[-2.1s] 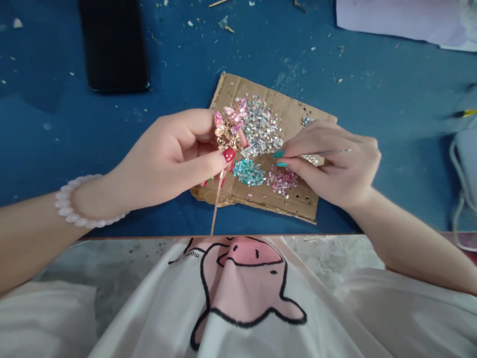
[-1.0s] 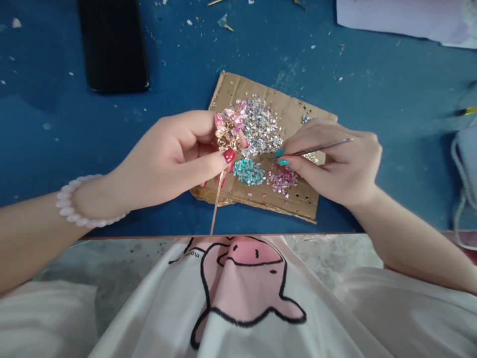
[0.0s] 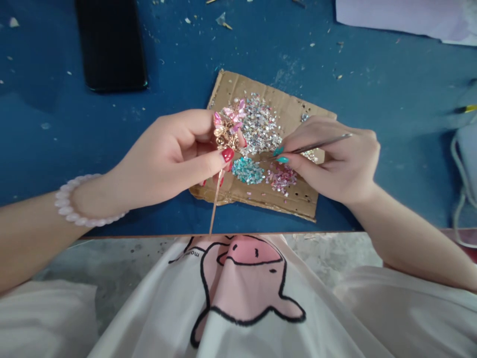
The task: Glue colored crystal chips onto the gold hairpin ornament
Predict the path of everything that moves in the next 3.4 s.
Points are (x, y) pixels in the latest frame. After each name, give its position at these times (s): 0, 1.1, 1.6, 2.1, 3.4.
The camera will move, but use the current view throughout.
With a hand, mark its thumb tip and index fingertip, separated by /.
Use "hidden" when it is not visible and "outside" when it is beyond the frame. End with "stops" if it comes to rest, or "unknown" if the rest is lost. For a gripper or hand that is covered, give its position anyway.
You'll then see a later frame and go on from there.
gold hairpin with pink crystal ornament: (227, 138) (227, 139) (228, 140) (228, 140) (235, 161)
metal tweezers: (309, 147) (307, 147) (307, 148) (307, 148) (329, 152)
left hand: (225, 154)/(231, 157) (226, 155)/(235, 159) (226, 155)/(236, 158) (229, 155)/(231, 158) (232, 178)/(242, 182)
right hand: (280, 150)/(280, 160) (279, 149)/(280, 161) (278, 150)/(279, 160) (277, 151)/(281, 160) (285, 156)/(290, 164)

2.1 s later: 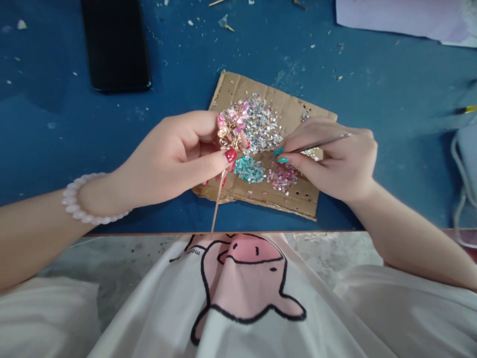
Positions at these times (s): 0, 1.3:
gold hairpin with pink crystal ornament: (230, 139) (237, 160)
metal tweezers: (309, 147) (330, 151)
left hand: (232, 154)/(233, 157) (234, 176)/(244, 180)
right hand: (278, 151)/(282, 159) (287, 155)/(291, 162)

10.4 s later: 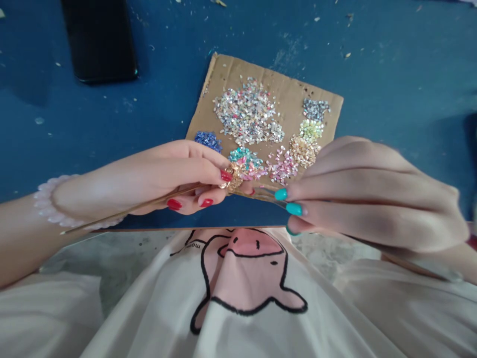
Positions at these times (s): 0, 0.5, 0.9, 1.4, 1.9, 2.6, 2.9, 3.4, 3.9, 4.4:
metal tweezers: hidden hidden hidden (337, 197) (334, 183) (334, 200) (326, 210) (322, 216) (322, 221) (325, 223)
left hand: (228, 187)/(204, 199) (232, 182)/(206, 198) (223, 178)/(202, 195) (226, 184)/(209, 198) unknown

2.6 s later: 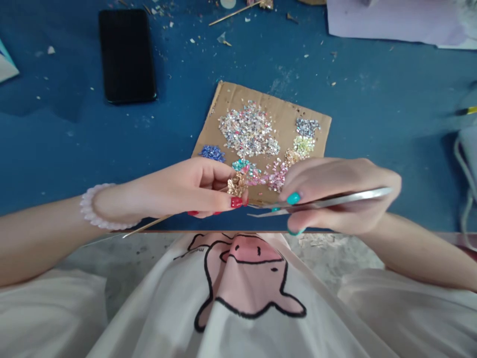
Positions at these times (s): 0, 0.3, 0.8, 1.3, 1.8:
metal tweezers: (317, 204) (311, 213) (309, 218) (309, 223) (312, 224)
left hand: (236, 214)/(234, 209) (243, 218)/(242, 213) (242, 217)/(240, 211) (249, 212)/(253, 209) (247, 213)/(250, 209)
right hand: (281, 222)/(292, 212) (277, 241)/(290, 218) (274, 241)/(288, 222) (272, 243)/(288, 225) (272, 245)/(287, 226)

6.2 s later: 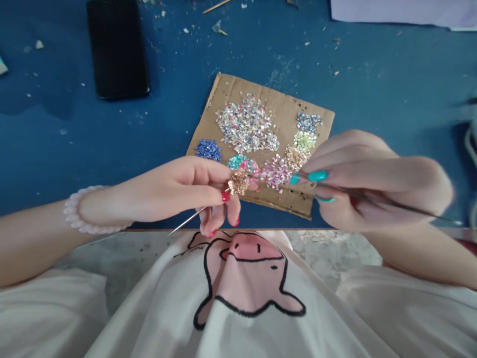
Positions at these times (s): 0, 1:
metal tweezers: (354, 194) (337, 199)
left hand: (228, 206)/(231, 218) (236, 194)/(259, 202)
right hand: (332, 182)/(319, 201) (290, 190)/(285, 195)

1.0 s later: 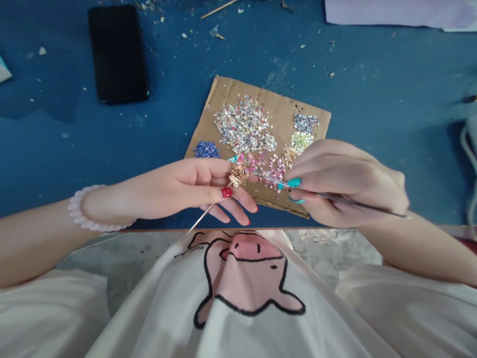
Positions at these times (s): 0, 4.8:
gold hairpin with pink crystal ornament: (238, 175) (239, 138)
left hand: (235, 194)/(257, 201) (232, 166)/(255, 172)

